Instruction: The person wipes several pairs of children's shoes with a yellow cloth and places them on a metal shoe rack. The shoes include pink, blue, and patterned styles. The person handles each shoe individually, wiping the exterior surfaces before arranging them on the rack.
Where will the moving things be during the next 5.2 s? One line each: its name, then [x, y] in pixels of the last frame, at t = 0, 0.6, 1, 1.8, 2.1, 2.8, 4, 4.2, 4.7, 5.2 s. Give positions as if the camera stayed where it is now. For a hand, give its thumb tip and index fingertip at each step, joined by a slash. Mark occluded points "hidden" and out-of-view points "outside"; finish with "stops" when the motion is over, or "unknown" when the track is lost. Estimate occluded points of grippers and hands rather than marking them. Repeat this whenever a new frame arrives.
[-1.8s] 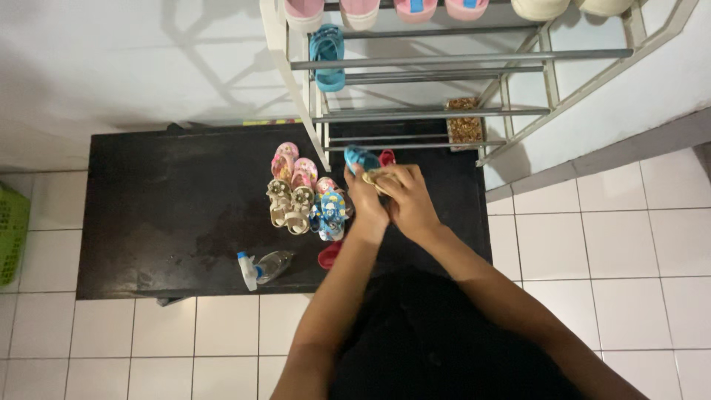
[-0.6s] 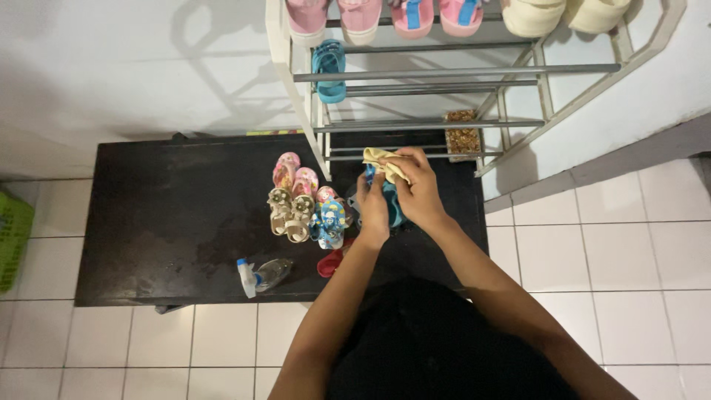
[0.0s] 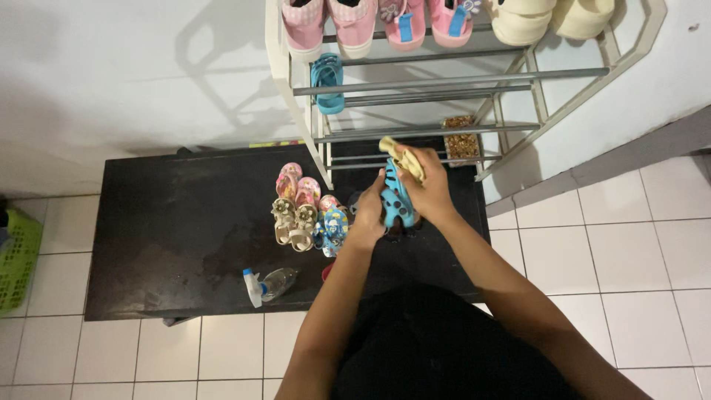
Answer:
blue child's sandal: [397, 197] [390, 189] [377, 181] [395, 198] [394, 199] [369, 180] [373, 198] [364, 185] [364, 166] [383, 186]
yellow cloth: [403, 158] [416, 150] [398, 178] [399, 155] [401, 165] [381, 178] [383, 193] [378, 175] [380, 174] [383, 151]
left hand: [383, 167]/[398, 175] [376, 173]/[393, 176] [358, 167]/[376, 170] [401, 190]/[397, 182] [401, 184]/[396, 174] [358, 175]/[363, 171] [361, 176]/[355, 178] [370, 175]/[364, 168] [347, 159]/[350, 158] [366, 162]/[367, 156]
right hand: [403, 171]/[402, 148] [423, 159]/[424, 134] [413, 181]/[399, 165] [416, 158]/[405, 145] [419, 171]/[405, 161] [399, 199]/[385, 174] [399, 200]/[383, 182] [397, 190]/[376, 172] [388, 193]/[372, 179] [396, 174]/[384, 159]

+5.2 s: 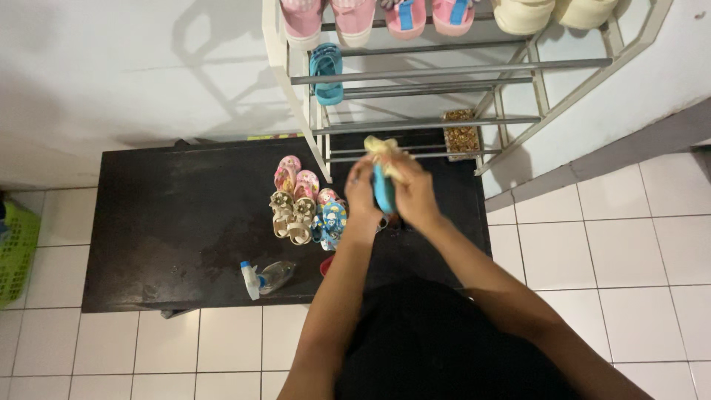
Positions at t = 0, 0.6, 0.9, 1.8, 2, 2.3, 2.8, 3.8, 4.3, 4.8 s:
blue child's sandal: [383, 188] [360, 172] [379, 170] [362, 163] [356, 171] [371, 177] [389, 189] [385, 190] [388, 185] [383, 180]
yellow cloth: [384, 153] [377, 196] [405, 178] [370, 168] [373, 190] [414, 163] [394, 149] [413, 149] [414, 143] [407, 183]
left hand: [367, 164]/[368, 158] [342, 153]/[343, 157] [366, 163]/[373, 157] [351, 172]/[372, 163] [342, 173]/[377, 166] [356, 177]/[375, 174] [387, 179]/[393, 182] [367, 172]/[395, 178] [369, 169]/[391, 173] [369, 171]/[388, 172]
right hand: [397, 176]/[385, 161] [390, 203]/[376, 191] [413, 185]/[402, 168] [385, 189]/[366, 175] [386, 213]/[368, 201] [422, 179]/[410, 159] [409, 167]/[393, 149] [416, 151]/[415, 132] [422, 161]/[411, 140] [390, 202]/[390, 180]

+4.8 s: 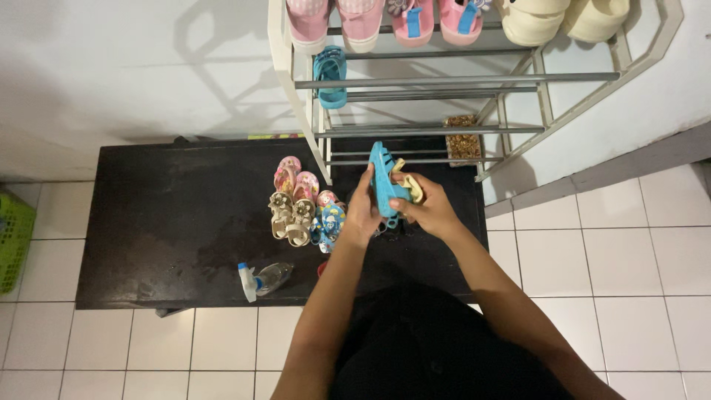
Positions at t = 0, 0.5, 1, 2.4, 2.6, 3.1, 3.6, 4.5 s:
blue child's sandal: [384, 179] [382, 172] [366, 165] [365, 83] stops
yellow cloth: [409, 182] [439, 148] [398, 179] [389, 122] [389, 128] [400, 136] [409, 190] [410, 225]
left hand: [369, 169]/[389, 170] [370, 170]/[366, 167] [348, 144]/[354, 159] [361, 110]/[355, 100] [359, 111]/[348, 102] [357, 118]/[351, 120] [365, 171]/[361, 168] [389, 207]/[389, 212]
right hand: [391, 202]/[391, 179] [441, 155]/[444, 140] [395, 198]/[398, 171] [383, 113]/[387, 109] [388, 113]/[390, 109] [403, 128]/[408, 124] [413, 187]/[413, 181] [415, 219]/[412, 214]

